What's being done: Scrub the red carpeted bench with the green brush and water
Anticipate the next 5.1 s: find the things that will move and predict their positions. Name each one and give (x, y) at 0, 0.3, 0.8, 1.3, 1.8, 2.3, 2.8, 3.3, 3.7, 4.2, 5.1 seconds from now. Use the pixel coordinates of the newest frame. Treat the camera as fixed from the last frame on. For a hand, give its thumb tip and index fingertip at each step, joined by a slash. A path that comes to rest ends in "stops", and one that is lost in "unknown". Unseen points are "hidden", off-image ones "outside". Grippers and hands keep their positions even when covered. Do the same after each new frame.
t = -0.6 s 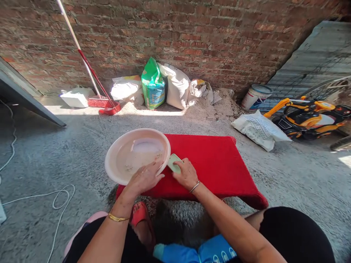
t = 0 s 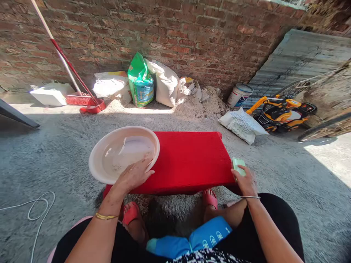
light green scrub brush: (239, 167) (186, 180) (227, 178) (245, 184) (200, 182) (203, 178) (203, 178) (221, 175) (243, 176) (222, 178) (239, 163)
right hand: (231, 170)/(236, 168) (187, 190)/(186, 181) (223, 186)/(226, 180) (235, 184)/(239, 183) (198, 191)/(200, 184) (201, 186)/(203, 179) (202, 185)/(204, 178) (217, 181)/(220, 177) (235, 177)/(238, 177) (219, 183)/(221, 178) (232, 165)/(235, 163)

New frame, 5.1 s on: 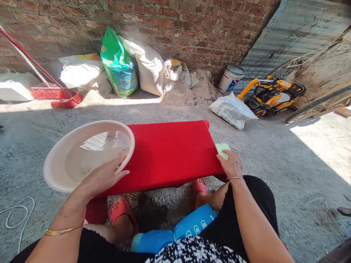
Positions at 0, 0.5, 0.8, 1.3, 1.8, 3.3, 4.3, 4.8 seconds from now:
light green scrub brush: (223, 151) (221, 151) (187, 156) (153, 152) (174, 140) (142, 138) (146, 141) (144, 150)
left hand: (127, 170)/(127, 154) (127, 173)/(130, 156) (128, 174)/(129, 157) (127, 173)/(128, 163) (127, 174)/(127, 164) (125, 173)/(128, 159) stops
right hand: (216, 155)/(220, 151) (213, 154)/(219, 151) (182, 162)/(187, 157) (151, 161)/(152, 154) (167, 147)/(171, 142) (141, 145)/(144, 139) (146, 150)/(147, 143) (144, 158)/(147, 151)

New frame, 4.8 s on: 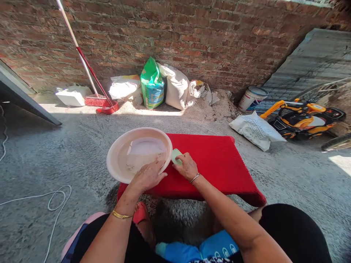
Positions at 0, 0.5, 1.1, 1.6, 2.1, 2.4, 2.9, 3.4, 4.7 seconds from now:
light green scrub brush: (177, 156) (177, 162) (222, 158) (222, 154) (184, 164) (238, 166) (174, 173) (177, 172) (202, 186)
right hand: (176, 164)/(178, 157) (176, 169)/(177, 163) (218, 164)/(222, 160) (215, 158)/(219, 154) (183, 173)/(185, 166) (230, 169)/(234, 165) (173, 183)/(175, 174) (177, 181)/(178, 173) (202, 199)/(202, 189)

